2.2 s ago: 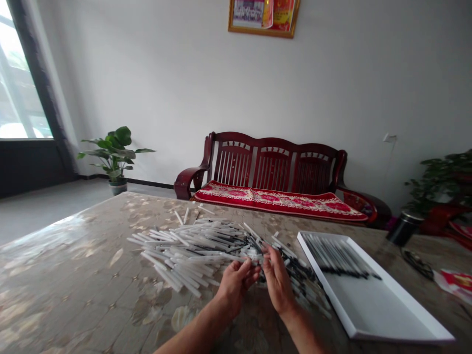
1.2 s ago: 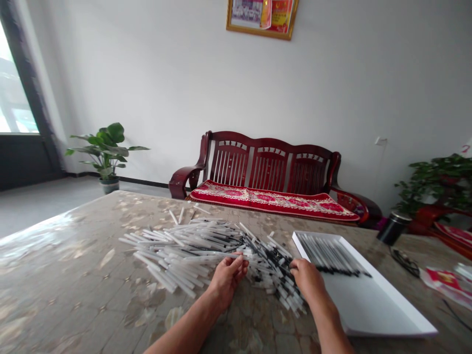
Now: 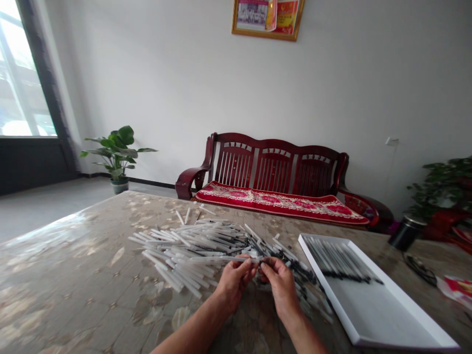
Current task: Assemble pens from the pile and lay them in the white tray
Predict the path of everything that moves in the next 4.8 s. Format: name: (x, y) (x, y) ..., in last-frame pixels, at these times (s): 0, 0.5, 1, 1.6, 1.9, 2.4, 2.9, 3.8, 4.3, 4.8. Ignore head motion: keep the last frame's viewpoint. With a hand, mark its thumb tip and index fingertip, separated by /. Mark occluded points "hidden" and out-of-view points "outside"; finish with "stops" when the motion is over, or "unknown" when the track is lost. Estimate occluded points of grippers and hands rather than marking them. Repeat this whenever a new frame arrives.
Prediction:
translucent pen cap: hidden hidden hidden hidden hidden hidden hidden (265, 282) (264, 277) (265, 267)
left hand: (254, 260)/(249, 259) (255, 260)/(249, 260) (257, 263)/(252, 264) (257, 263)/(252, 264) (257, 263)/(252, 265) (257, 263)/(253, 266) (261, 266)/(256, 266) (248, 253)/(246, 254) stops
right hand: (262, 263)/(262, 261) (261, 263)/(261, 263) (265, 259)/(261, 273) (266, 260)/(264, 275) (265, 260)/(263, 276) (262, 261)/(262, 274) (265, 257)/(264, 273) (271, 287)/(267, 286) (270, 278)/(266, 276) (268, 268)/(261, 265)

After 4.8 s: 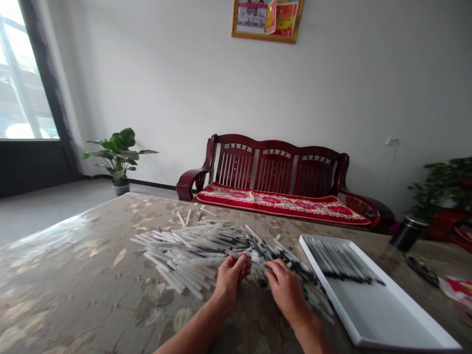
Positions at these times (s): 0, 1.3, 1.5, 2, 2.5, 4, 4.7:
translucent pen barrel: (241, 260) (287, 248) (328, 257) (362, 260) (357, 261) hidden hidden
left hand: (247, 255)/(245, 257) (264, 273)/(258, 265) (262, 272)/(257, 268) (259, 270)/(255, 269) (258, 269)/(254, 271) (256, 266)/(255, 266) (252, 256)/(251, 262)
right hand: (269, 269)/(262, 266) (298, 243)/(297, 245) (331, 243)/(331, 247) (354, 247)/(353, 250) (353, 251)/(349, 253) (294, 255)/(288, 253) (275, 249)/(272, 251)

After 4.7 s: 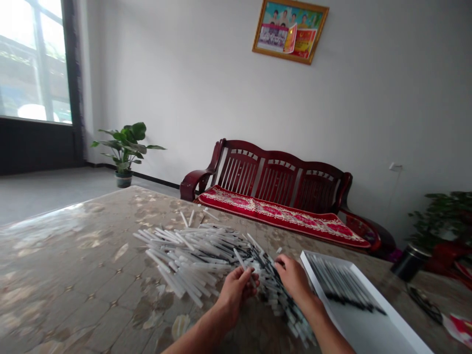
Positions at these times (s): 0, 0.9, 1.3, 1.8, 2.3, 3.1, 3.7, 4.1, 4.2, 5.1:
translucent pen barrel: (240, 262) (236, 266) (232, 264) (234, 265) (235, 265) (250, 289) (245, 274) stops
left hand: (256, 267)/(253, 273) (251, 263)/(245, 272) (243, 261)/(240, 267) (243, 263)/(241, 267) (244, 262)/(241, 268) (269, 287)/(263, 293) (260, 277)/(253, 276) (255, 275)/(252, 273) stops
right hand: (277, 263)/(273, 264) (270, 265)/(267, 269) (274, 280)/(267, 277) (274, 285)/(266, 282) (274, 286)/(265, 281) (268, 287)/(266, 263) (291, 275)/(285, 276) (290, 279)/(284, 279) (290, 280)/(285, 280) (287, 274)/(283, 273)

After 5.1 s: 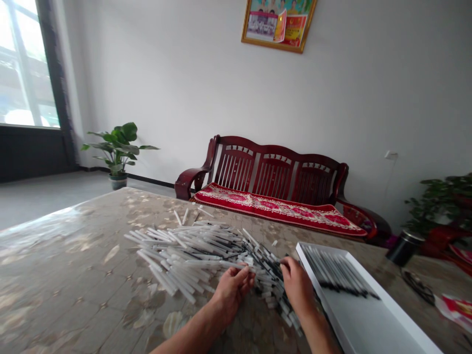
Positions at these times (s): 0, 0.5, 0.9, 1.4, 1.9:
black pen tip: (282, 264) (260, 269) (260, 271) (261, 272) hidden
right hand: (282, 266)/(278, 265) (261, 270)/(259, 268) (259, 272)/(262, 265) (263, 274)/(259, 268) (264, 270)/(257, 263)

